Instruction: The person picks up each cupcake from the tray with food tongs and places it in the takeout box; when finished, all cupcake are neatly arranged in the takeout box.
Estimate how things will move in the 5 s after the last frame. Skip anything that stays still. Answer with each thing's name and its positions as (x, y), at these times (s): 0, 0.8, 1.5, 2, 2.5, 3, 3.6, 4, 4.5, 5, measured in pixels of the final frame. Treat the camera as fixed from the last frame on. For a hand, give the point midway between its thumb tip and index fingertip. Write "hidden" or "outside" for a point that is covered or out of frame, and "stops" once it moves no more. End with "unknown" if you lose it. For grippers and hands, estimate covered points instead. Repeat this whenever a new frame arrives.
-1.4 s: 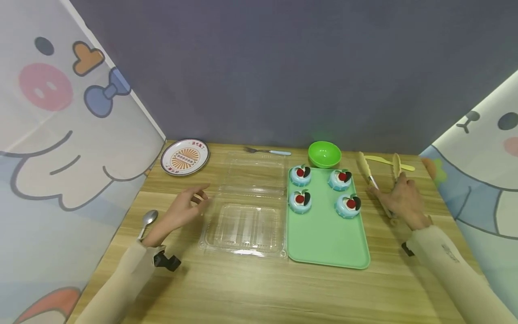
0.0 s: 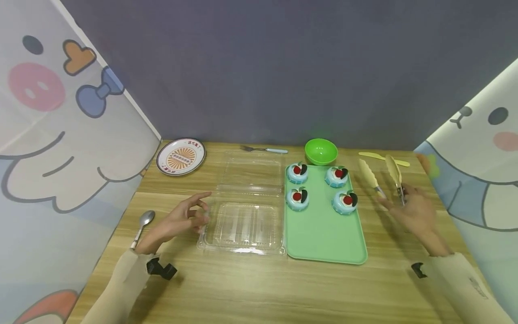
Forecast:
yellow-tipped metal tongs: (379, 190) (379, 219) (371, 227) (372, 226) (368, 217) (336, 212) (276, 221) (257, 223) stops
blue cupcake with cherry: (345, 202) (345, 202) (345, 202) (344, 200) (341, 192) (305, 186) (246, 202) (230, 209) stops
right hand: (397, 192) (396, 219) (387, 228) (388, 227) (388, 221) (352, 211) (286, 217) (263, 219) stops

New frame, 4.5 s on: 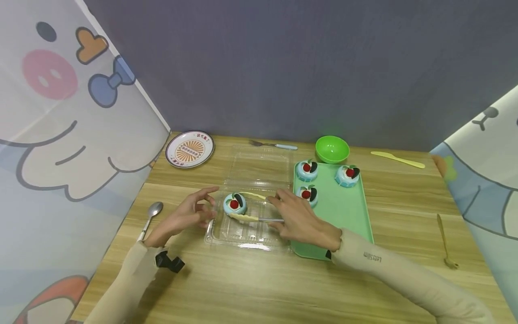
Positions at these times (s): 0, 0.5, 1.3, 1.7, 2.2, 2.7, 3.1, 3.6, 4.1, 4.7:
yellow-tipped metal tongs: (261, 220) (261, 220) (283, 217) (318, 215) (339, 227) (330, 223) (332, 222) (334, 223) (338, 221) (319, 223)
blue cupcake with cherry: (307, 195) (307, 195) (307, 195) (307, 195) (307, 195) (307, 195) (306, 197) (309, 198) (312, 195) (288, 195)
right hand: (267, 216) (267, 216) (292, 213) (331, 212) (352, 226) (343, 221) (345, 221) (348, 224) (351, 221) (333, 220)

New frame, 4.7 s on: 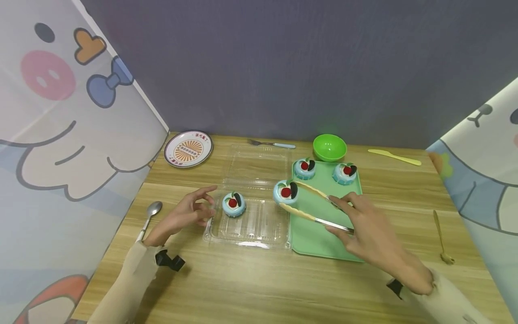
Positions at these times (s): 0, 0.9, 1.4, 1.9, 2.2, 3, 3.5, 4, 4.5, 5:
yellow-tipped metal tongs: (316, 220) (277, 233) (274, 234) (272, 234) (272, 234) (277, 231) (305, 214) (334, 197) (329, 189) (325, 186)
blue cupcake with cherry: (286, 193) (248, 221) (243, 225) stops
right hand: (330, 217) (286, 227) (279, 227) (278, 227) (278, 227) (285, 225) (315, 209) (347, 194) (343, 187) (337, 184)

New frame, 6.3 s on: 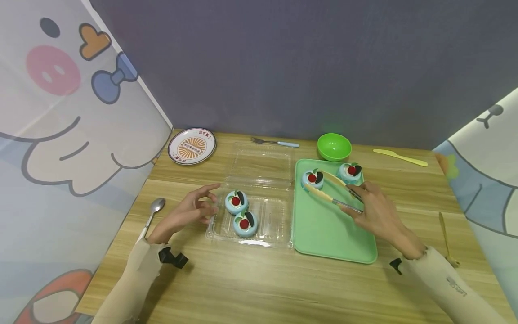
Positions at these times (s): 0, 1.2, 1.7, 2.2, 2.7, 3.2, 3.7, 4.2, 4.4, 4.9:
yellow-tipped metal tongs: (334, 201) (336, 203) (337, 205) (306, 217) (288, 219) (286, 217) (297, 213) (368, 192) (377, 196) (369, 193)
blue cupcake with cherry: (312, 180) (314, 182) (313, 182) (276, 193) (262, 203) stops
right hand: (347, 200) (350, 203) (349, 205) (317, 213) (297, 215) (294, 213) (309, 207) (386, 191) (396, 195) (387, 194)

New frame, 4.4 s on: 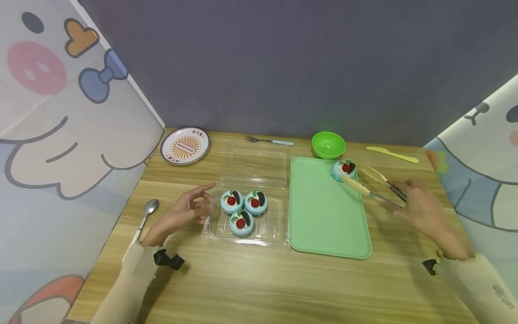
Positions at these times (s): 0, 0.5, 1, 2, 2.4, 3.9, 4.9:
yellow-tipped metal tongs: (372, 193) (363, 190) (356, 204) (340, 210) (312, 225) (296, 233) (355, 195)
blue cupcake with cherry: (344, 170) (343, 171) (332, 182) (311, 183) (278, 204) (269, 224) (269, 225)
right hand: (390, 192) (381, 191) (370, 203) (354, 209) (323, 221) (304, 226) (370, 191)

